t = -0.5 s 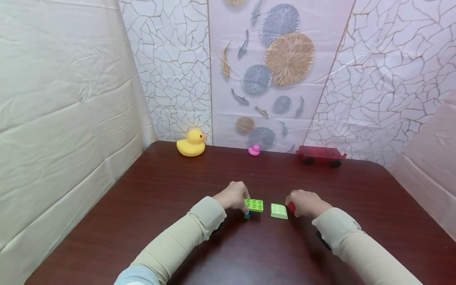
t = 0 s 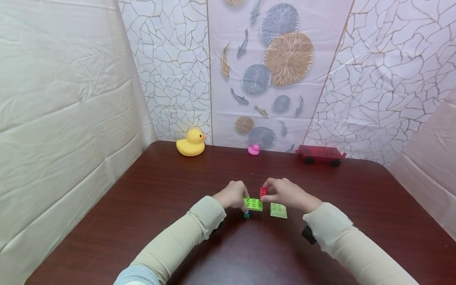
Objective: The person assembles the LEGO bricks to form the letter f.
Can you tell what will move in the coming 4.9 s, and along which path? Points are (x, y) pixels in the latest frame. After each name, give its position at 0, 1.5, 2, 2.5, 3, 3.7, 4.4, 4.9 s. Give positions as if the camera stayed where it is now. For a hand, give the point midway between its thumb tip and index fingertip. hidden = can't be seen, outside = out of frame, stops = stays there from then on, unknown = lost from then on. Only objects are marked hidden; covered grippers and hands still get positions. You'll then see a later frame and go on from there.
small red LEGO brick: (264, 192) (249, 198) (249, 199) (249, 199) (249, 199) (248, 199) (249, 203) (250, 204)
pale green curved LEGO brick: (279, 211) (279, 211) (279, 211) (279, 211) (278, 207) (260, 194) (253, 195) (253, 195)
right hand: (266, 194) (252, 202) (254, 202) (282, 208) (281, 208) (263, 196) (256, 197) (258, 197)

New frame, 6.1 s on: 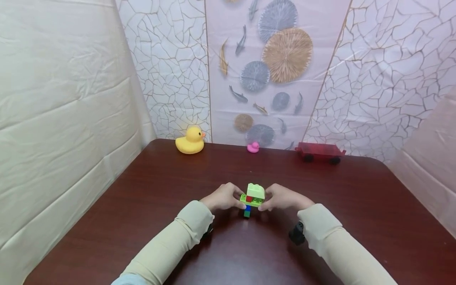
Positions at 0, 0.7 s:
small red LEGO brick: (249, 199) (261, 194)
pale green curved LEGO brick: (256, 191) (266, 189)
LEGO stack of lime plate, blue and green bricks: (249, 205) (262, 204)
left hand: (250, 201) (260, 203)
right hand: (264, 205) (275, 202)

